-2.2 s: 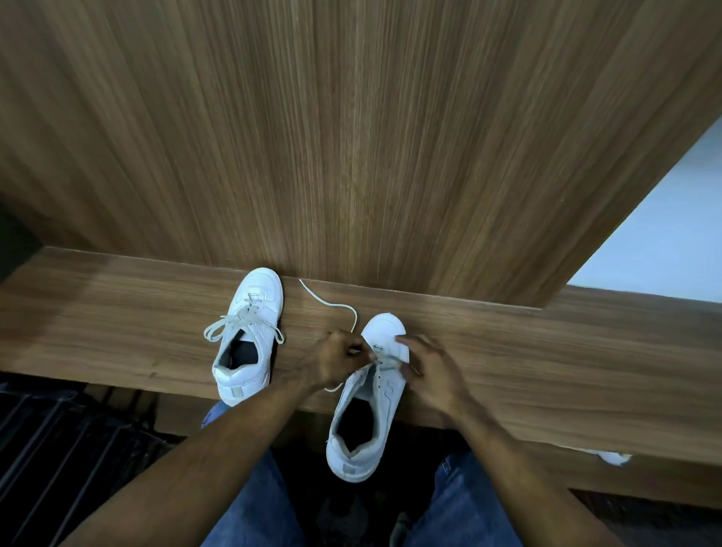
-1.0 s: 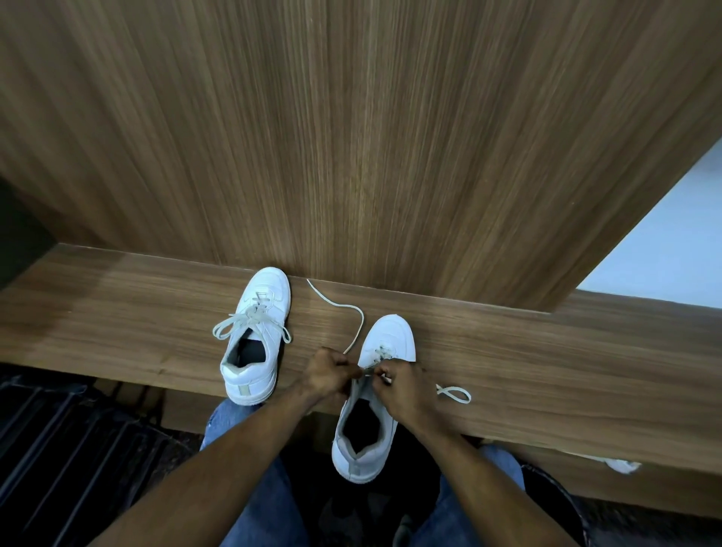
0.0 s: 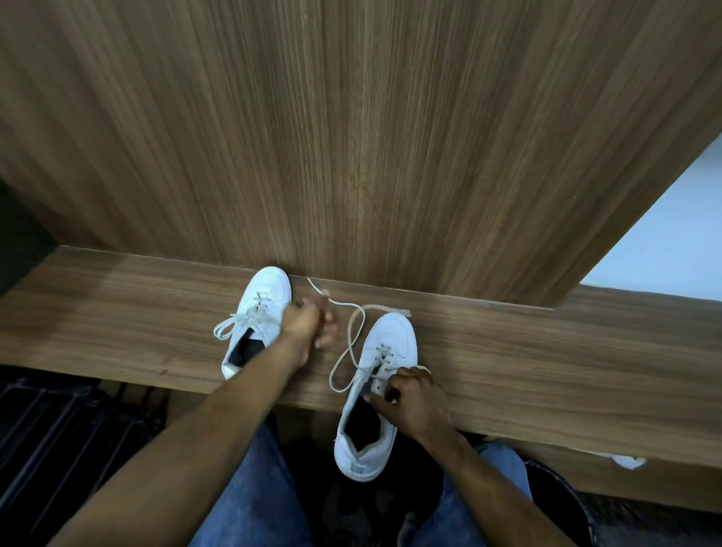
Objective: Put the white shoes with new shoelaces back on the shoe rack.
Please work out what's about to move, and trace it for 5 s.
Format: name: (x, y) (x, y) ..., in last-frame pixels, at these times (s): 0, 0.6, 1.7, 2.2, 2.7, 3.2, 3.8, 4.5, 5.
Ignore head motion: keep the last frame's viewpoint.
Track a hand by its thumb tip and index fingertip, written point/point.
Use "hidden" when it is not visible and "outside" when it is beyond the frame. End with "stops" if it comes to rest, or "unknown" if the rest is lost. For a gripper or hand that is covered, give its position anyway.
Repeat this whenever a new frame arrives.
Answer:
white shoelace: (355, 343) (348, 332) (355, 357) (371, 365) (371, 366) (370, 369) (374, 356) (383, 358) (381, 352)
left hand: (327, 298)/(330, 301) (295, 255)/(297, 255) (318, 338)/(329, 340) (357, 383)/(359, 379) (365, 373)/(360, 367) (359, 376)/(359, 381) (383, 296)/(390, 291) (311, 306)/(306, 311) (319, 258)/(318, 255)
right hand: (367, 394)/(392, 406) (365, 394)/(391, 406) (365, 393)/(397, 409) (367, 394)/(396, 409) (365, 394)/(395, 409) (366, 394)/(388, 403) (379, 342)/(387, 336) (453, 365)/(452, 364) (434, 358)/(440, 346)

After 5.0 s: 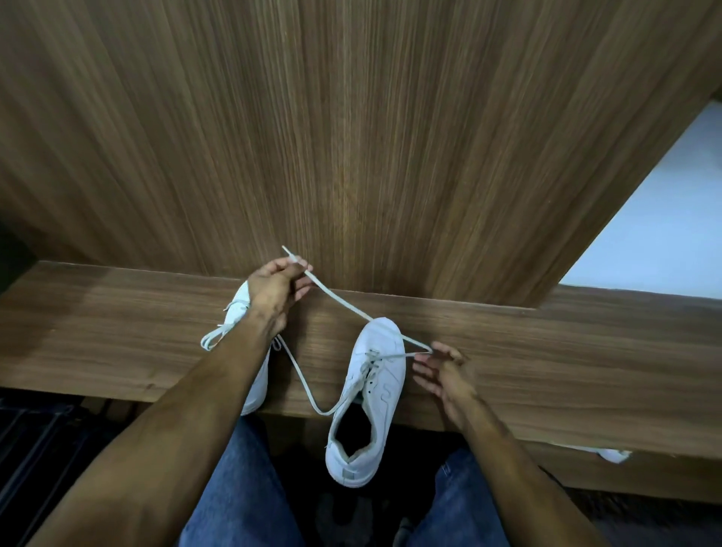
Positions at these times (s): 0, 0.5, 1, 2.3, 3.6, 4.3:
white shoelace: (370, 356) (375, 363) (382, 365) (378, 365) (379, 372) (376, 371)
left hand: (305, 265)/(305, 262) (377, 362)/(380, 360) (376, 377)/(366, 372) (362, 375)/(356, 378) (365, 377)/(356, 386) (344, 362)/(342, 356)
right hand: (422, 360)/(427, 349) (357, 393)/(369, 385) (390, 403)/(378, 393) (405, 382)/(400, 366) (422, 383)/(414, 357) (408, 386)/(402, 391)

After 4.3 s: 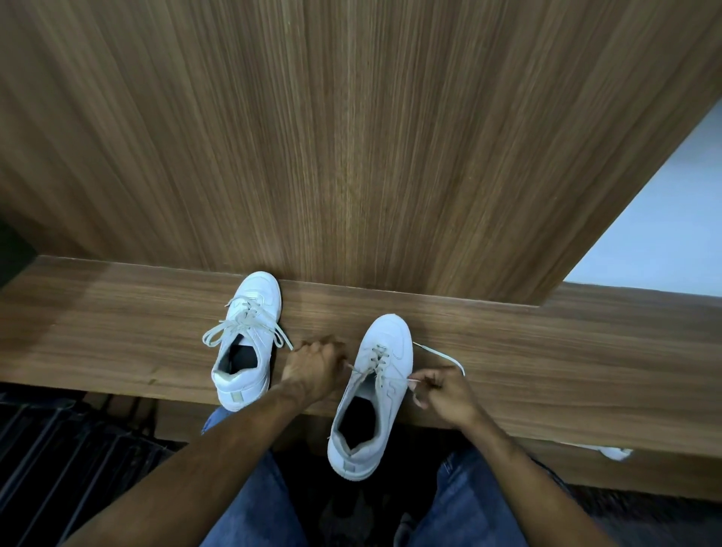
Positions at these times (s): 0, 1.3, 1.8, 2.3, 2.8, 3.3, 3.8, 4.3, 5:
white shoelace: (378, 369) (371, 362) (376, 367) (375, 370) (367, 369) (362, 371) (347, 363) (349, 353) (361, 371)
left hand: (346, 359)/(344, 353) (356, 346)/(357, 348) (363, 359)/(362, 364) (360, 386)/(354, 389) (355, 382)/(350, 390) (340, 358)/(348, 364) (323, 327)/(327, 328) (323, 297)/(328, 295) (354, 373)/(345, 386)
right hand: (410, 384)/(404, 389) (393, 363)/(393, 345) (426, 372)/(419, 364) (384, 375)/(381, 376) (368, 380)/(367, 379) (364, 388)/(369, 371) (362, 393)/(373, 370) (370, 395)/(374, 374) (367, 394)/(373, 367)

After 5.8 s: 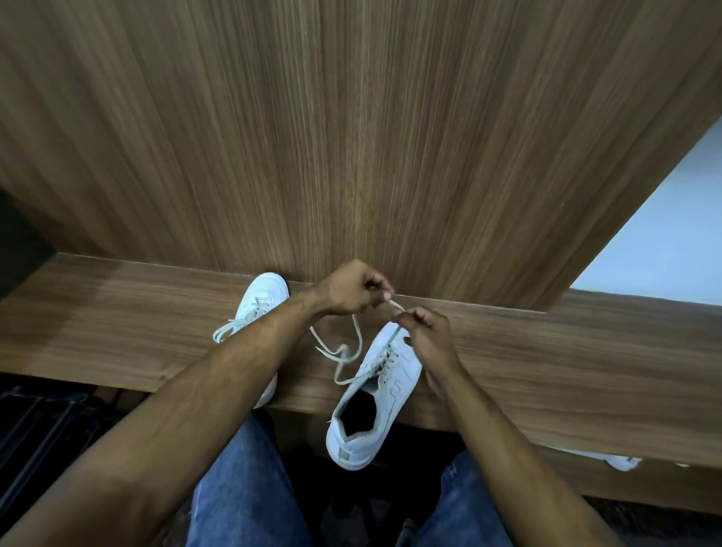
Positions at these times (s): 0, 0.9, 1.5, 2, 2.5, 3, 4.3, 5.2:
white shoelace: (373, 352) (383, 355) (381, 360) (387, 364) (389, 364) (389, 362) (384, 364) (384, 370)
left hand: (389, 294)/(390, 296) (345, 333)/(340, 340) (367, 332)/(372, 328) (380, 375)/(378, 372) (385, 380)/(377, 377) (377, 390)/(374, 365) (369, 377)/(354, 386) (351, 366)/(349, 362)
right hand: (395, 316)/(394, 327) (443, 357)/(443, 359) (377, 389)/(389, 383) (393, 394)/(383, 396) (392, 395)/(383, 392) (432, 362)/(421, 356) (396, 384)/(394, 385) (417, 392)/(413, 397)

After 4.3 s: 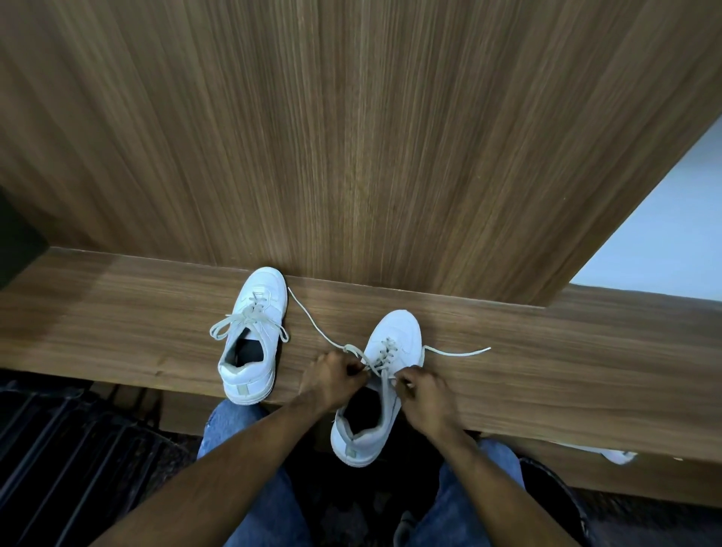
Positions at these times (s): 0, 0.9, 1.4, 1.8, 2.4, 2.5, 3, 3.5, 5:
white shoelace: (384, 360) (383, 366) (391, 354) (399, 338) (409, 335) (409, 325) (402, 323) (403, 342) (384, 364)
left hand: (368, 373)/(352, 382) (350, 362)/(348, 358) (400, 318)/(407, 341) (441, 276)/(415, 300) (439, 242)/(416, 275) (434, 225)/(415, 259) (392, 280)/(393, 272) (413, 330)/(416, 330) (346, 356)/(336, 356)
right hand: (395, 380)/(393, 381) (417, 388)/(412, 393) (411, 313)/(401, 301) (406, 316)/(396, 347) (422, 320)/(415, 324) (419, 312)/(417, 318) (406, 294)/(402, 308) (402, 302)/(409, 326) (412, 378)/(409, 379)

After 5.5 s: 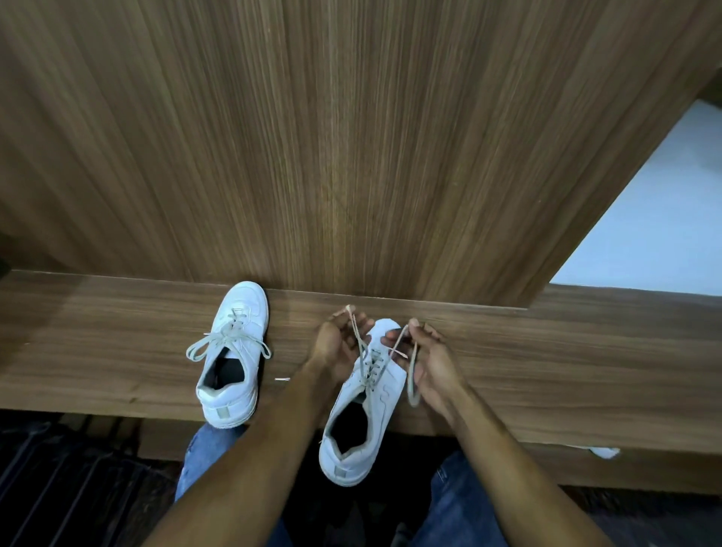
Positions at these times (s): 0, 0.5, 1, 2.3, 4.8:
white shoelace: (376, 363) (391, 378) (378, 352) (362, 365) (360, 380)
left hand: (353, 311)/(361, 313) (379, 364)/(391, 333) (387, 346)/(385, 381) (375, 355)/(373, 376) (316, 361)/(302, 356)
right hand: (408, 323)/(403, 334) (417, 337)/(416, 340) (395, 348)/(383, 333) (365, 380)/(360, 391) (383, 386)/(382, 380)

